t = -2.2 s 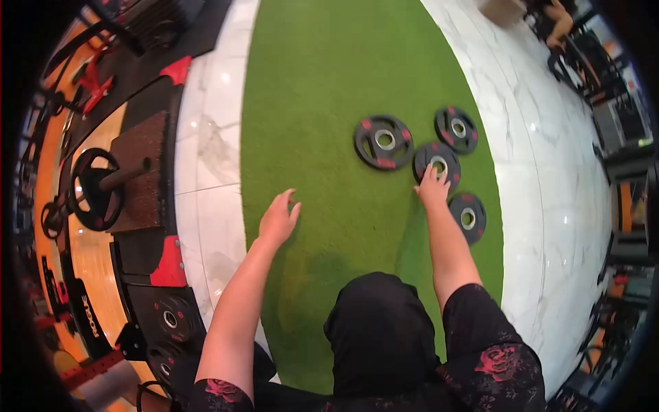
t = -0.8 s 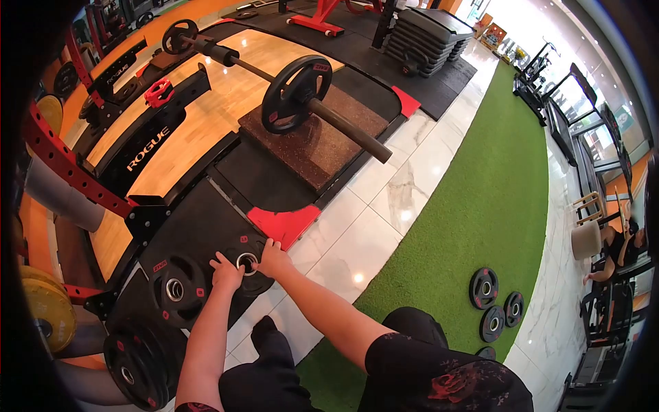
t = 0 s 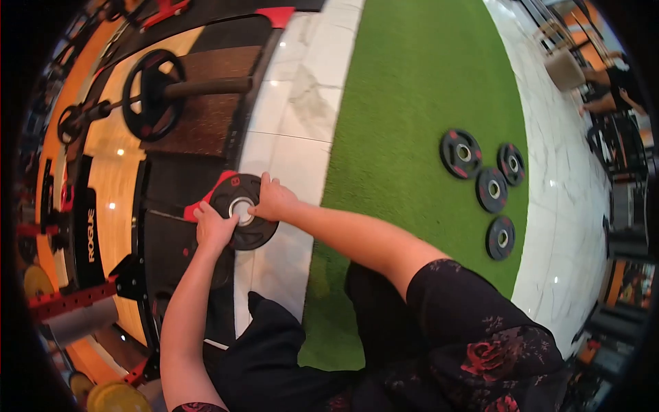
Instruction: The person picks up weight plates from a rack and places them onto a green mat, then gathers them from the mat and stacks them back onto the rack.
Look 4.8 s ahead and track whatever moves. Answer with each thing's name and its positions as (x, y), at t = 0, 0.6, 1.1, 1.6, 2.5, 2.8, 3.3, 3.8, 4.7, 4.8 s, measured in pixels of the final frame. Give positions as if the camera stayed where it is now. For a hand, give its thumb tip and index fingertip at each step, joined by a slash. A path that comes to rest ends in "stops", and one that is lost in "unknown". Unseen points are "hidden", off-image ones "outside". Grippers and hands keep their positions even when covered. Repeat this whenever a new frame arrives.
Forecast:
small solid black weight plate: (243, 212) (399, 205) (407, 173) (418, 134) stops
small solid black weight plate: hidden (221, 256) (221, 256) (221, 256) (205, 261) (205, 262) (227, 232) (356, 194) (367, 143) (366, 128)
left hand: (237, 216)/(208, 206) (391, 210)/(371, 191) (397, 195)/(387, 162) (378, 179)/(378, 157) (204, 267)/(181, 264) (205, 266)/(186, 270) (219, 237)/(194, 233) (353, 196)/(327, 181) (368, 191)/(361, 165) (360, 175)/(358, 150)
right hand: (252, 212)/(269, 182) (401, 220)/(416, 189) (404, 203)/(417, 168) (409, 156)/(426, 132) (225, 253)/(226, 223) (205, 265)/(212, 234) (232, 233)/(248, 202) (365, 199)/(384, 182) (379, 186)/(380, 162) (378, 169)/(377, 146)

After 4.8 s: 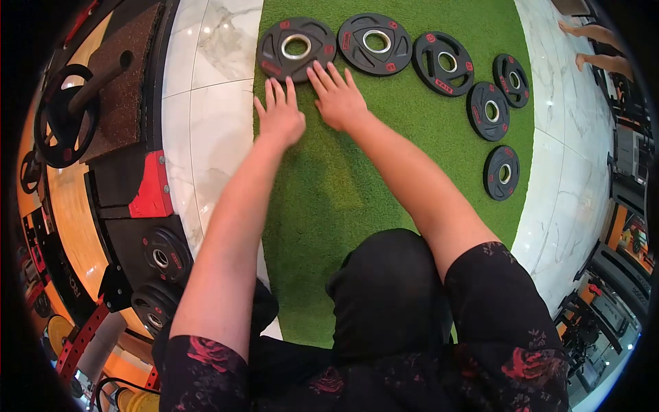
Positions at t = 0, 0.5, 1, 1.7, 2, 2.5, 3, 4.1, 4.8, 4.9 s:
small solid black weight plate: (297, 48) (295, 32) stops
small solid black weight plate: (163, 256) (163, 256) (163, 256) (164, 256) (160, 246) (235, 130) (308, 105) stops
left hand: (295, 112)/(287, 79) (222, 110)/(221, 83) (140, 252)/(129, 244) (164, 261)/(148, 265) (157, 251)/(137, 252) (224, 137)/(187, 124) (301, 107)/(266, 88) (117, 198)/(106, 190) (166, 257)/(148, 260) (167, 258)/(151, 262)
right hand: (318, 99)/(311, 69) (316, 85)/(306, 47) (196, 184)/(183, 163) (162, 258)/(152, 228) (161, 248)/(156, 211) (238, 134)/(260, 88) (324, 108)/(347, 70) (284, 120)/(300, 85) (168, 259)/(172, 222) (171, 260)/(173, 223)

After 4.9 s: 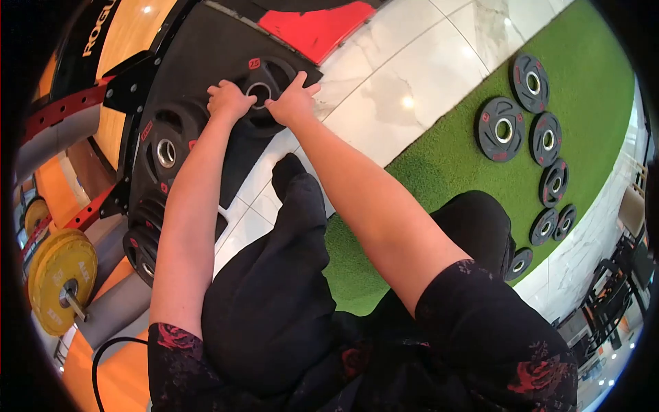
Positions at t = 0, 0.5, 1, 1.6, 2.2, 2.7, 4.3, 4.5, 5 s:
small black tri-grip weight plate: (259, 95) (344, 105) (517, 185) (514, 188) (512, 184) (497, 153) stops
large black tri-grip weight plate: (167, 152) (167, 152) (167, 152) (167, 152) (167, 152) (167, 152) (167, 152) (167, 152) (164, 130)
left hand: (252, 98)/(222, 85) (337, 106)/(300, 78) (519, 186)/(521, 155) (515, 180)/(520, 158) (474, 164)/(473, 141) (495, 170)/(497, 151) (452, 180)/(461, 156) (425, 205)/(434, 174) (234, 147)/(215, 113)
right hand: (268, 106)/(311, 75) (358, 117)/(402, 94) (523, 194)/(542, 199) (518, 201)/(533, 199) (497, 191)/(515, 175) (509, 228)/(521, 216) (456, 229)/(482, 224) (435, 268)/(461, 260) (334, 213)/(374, 194)

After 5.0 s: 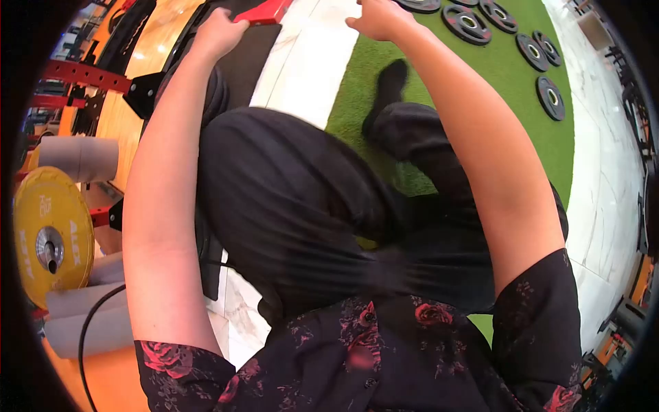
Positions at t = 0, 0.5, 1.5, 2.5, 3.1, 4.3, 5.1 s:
large black tri-grip weight plate: (178, 91) (174, 93) (213, 67) (414, 52) (411, 36) stops
large black tri-grip weight plate: hidden hidden (178, 108) (178, 108) (178, 108) (192, 98) (298, 33)
left hand: (242, 22)/(227, 10) (164, 98)/(136, 110) (206, 71)/(179, 77) (409, 48)/(384, 27) (390, 21)/(361, 7) (185, 102)/(158, 114) (287, 29)/(252, 26)
right hand: (348, 26)/(368, 0) (210, 64)/(227, 40) (214, 63)/(238, 27) (422, 50)/(449, 42) (415, 28)/(438, 22) (184, 94)/(207, 57) (297, 25)/(340, 2)

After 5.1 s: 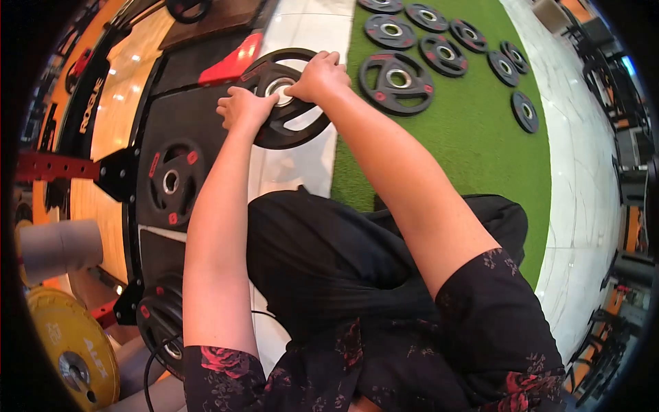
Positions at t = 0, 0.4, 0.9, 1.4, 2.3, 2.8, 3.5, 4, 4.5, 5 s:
large black tri-grip weight plate: (283, 96) (432, 101) (464, 113) stops
large black tri-grip weight plate: (172, 182) (172, 182) (172, 182) (172, 182) (173, 181) (175, 181) (344, 77) (516, 152) stops
left hand: (276, 98)/(232, 95) (434, 101)/(401, 75) (467, 110)/(446, 87) (457, 89)/(440, 61) (167, 185)/(142, 203) (172, 188)/(145, 203) (333, 79)/(286, 63) (515, 147)/(503, 115) (513, 147)/(510, 122) (403, 62)/(383, 43)
right hand: (288, 94)/(330, 59) (446, 103)/(477, 94) (477, 114)/(499, 112) (478, 107)/(502, 99) (171, 178)/(180, 134) (177, 180)/(185, 135) (358, 77)/(401, 48) (522, 155)/(542, 156) (519, 157)/(537, 161) (458, 92)/(467, 86)

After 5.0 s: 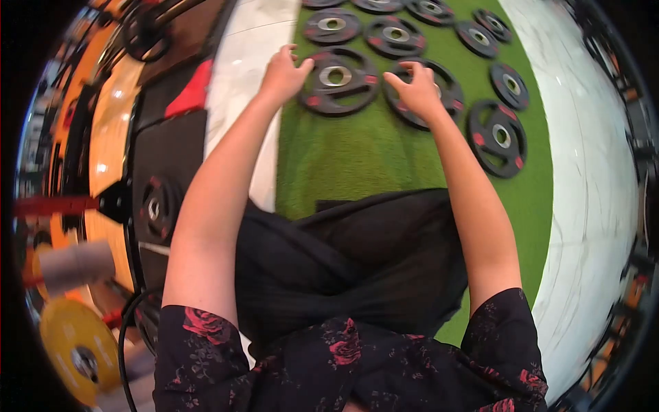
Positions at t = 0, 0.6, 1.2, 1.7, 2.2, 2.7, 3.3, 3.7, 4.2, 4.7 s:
large black tri-grip weight plate: (155, 209) (155, 209) (160, 208) (162, 189) (260, 101) (528, 167) (524, 220) (517, 220) (523, 214) hidden
left hand: (310, 62)/(291, 48) (142, 227)/(142, 232) (155, 227)/(146, 233) (141, 195)/(148, 199) (221, 87)/(230, 101) (509, 137)/(500, 140) (511, 199)/(506, 191) (505, 188)/(503, 179) (269, 75)/(265, 75) (149, 217)/(142, 224)
right hand: (383, 78)/(404, 67) (148, 189)/(164, 168) (160, 188)/(170, 172) (171, 161)/(186, 153) (304, 71)/(301, 86) (543, 174)/(535, 179) (536, 229)/(536, 231) (532, 228)/(538, 229) (434, 94)/(440, 85) (166, 174)/(177, 169)

